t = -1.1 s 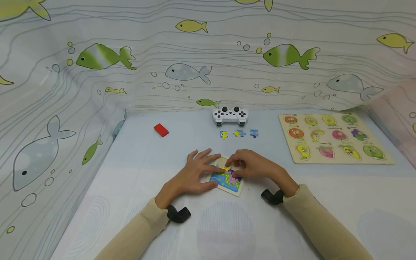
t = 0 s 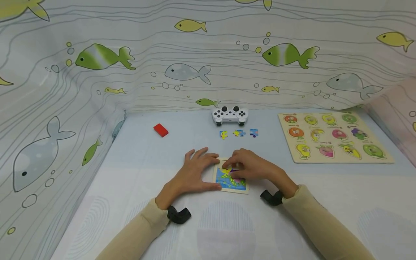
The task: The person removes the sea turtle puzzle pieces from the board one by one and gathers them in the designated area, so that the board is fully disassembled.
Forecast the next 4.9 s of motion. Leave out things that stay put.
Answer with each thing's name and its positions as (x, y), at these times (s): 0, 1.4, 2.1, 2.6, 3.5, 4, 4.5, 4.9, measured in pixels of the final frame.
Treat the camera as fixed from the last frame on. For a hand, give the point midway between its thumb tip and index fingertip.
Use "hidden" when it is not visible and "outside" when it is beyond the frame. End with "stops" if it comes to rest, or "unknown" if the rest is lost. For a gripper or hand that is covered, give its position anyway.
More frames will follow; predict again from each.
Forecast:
blue and yellow puzzle piece: (222, 173) (222, 174) (223, 174) (223, 174) (223, 173) (225, 169) (229, 158) (228, 152)
right hand: (224, 173) (223, 175) (220, 176) (220, 176) (219, 175) (221, 170) (226, 160) (224, 153)

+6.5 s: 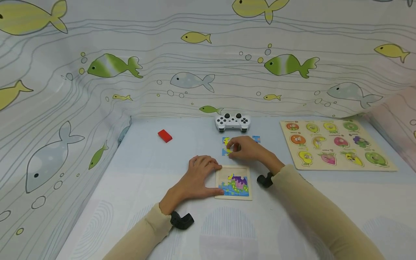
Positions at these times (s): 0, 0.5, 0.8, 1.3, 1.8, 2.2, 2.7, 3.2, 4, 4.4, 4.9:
right hand: (225, 153) (231, 156) (234, 161) (235, 166) (234, 171) (233, 174) (229, 178) stops

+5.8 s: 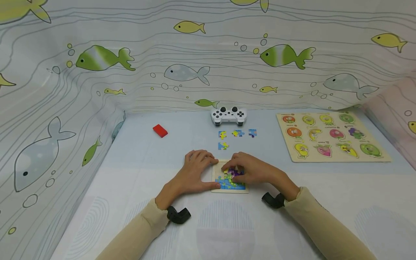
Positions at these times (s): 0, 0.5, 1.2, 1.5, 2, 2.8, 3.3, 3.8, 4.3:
green, yellow and purple puzzle piece: (229, 175) (230, 174) (230, 171) (232, 166) (239, 157) (238, 149) (238, 147) stops
right hand: (223, 177) (223, 176) (225, 171) (228, 165) (235, 158) (235, 149) (235, 147) stops

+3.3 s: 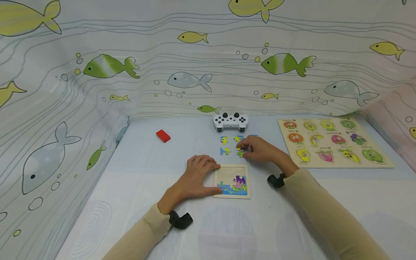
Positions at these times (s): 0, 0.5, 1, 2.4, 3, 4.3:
right hand: (237, 152) (235, 151) (235, 151) (238, 162) (236, 175) (236, 182)

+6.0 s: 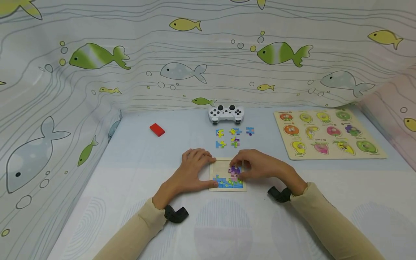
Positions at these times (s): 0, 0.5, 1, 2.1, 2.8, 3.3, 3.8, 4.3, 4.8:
purple and pink puzzle piece: (235, 171) (236, 165) (241, 158) (249, 147) (250, 142) stops
right hand: (230, 173) (232, 167) (237, 160) (247, 149) (246, 144) (247, 143) (248, 142) (247, 143) (236, 155)

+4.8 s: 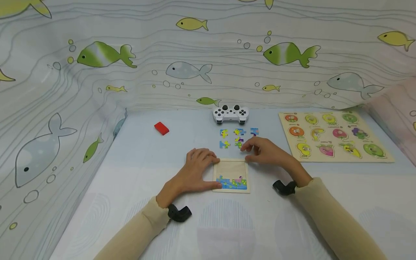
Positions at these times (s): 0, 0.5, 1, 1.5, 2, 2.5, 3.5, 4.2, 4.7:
right hand: (240, 155) (231, 171) (223, 184) (221, 186) (221, 187) (221, 185) (222, 185) (221, 184) (219, 183)

